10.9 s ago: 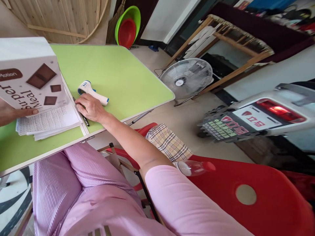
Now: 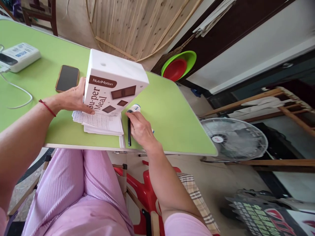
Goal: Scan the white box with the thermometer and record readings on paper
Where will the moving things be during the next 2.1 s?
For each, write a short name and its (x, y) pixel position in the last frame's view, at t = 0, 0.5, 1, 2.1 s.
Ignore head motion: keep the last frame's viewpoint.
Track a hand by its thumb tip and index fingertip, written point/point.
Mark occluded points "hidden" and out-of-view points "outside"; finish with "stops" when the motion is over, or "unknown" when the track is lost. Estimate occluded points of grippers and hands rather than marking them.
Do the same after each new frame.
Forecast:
white and blue infrared thermometer: (136, 110) (137, 115) (125, 128) (114, 129)
right hand: (131, 120)/(123, 114) (136, 122)/(142, 114) (122, 138)/(117, 137) (110, 135)/(104, 136)

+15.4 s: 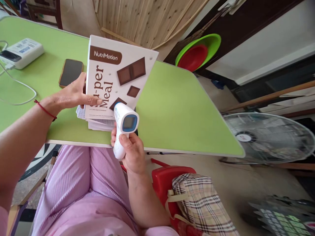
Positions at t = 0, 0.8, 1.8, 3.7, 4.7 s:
white and blue infrared thermometer: (124, 127) (124, 127) (124, 127) (156, 113) (156, 113)
black pen: hidden hidden hidden (141, 120) (151, 118)
left hand: (105, 106)/(108, 89) (103, 109)/(108, 85) (104, 109)/(109, 89) (90, 114)/(97, 89) (96, 124)/(92, 84)
right hand: (119, 135)/(112, 135) (120, 135)/(112, 136) (120, 135)/(112, 135) (141, 117)/(139, 106) (124, 117)/(123, 117)

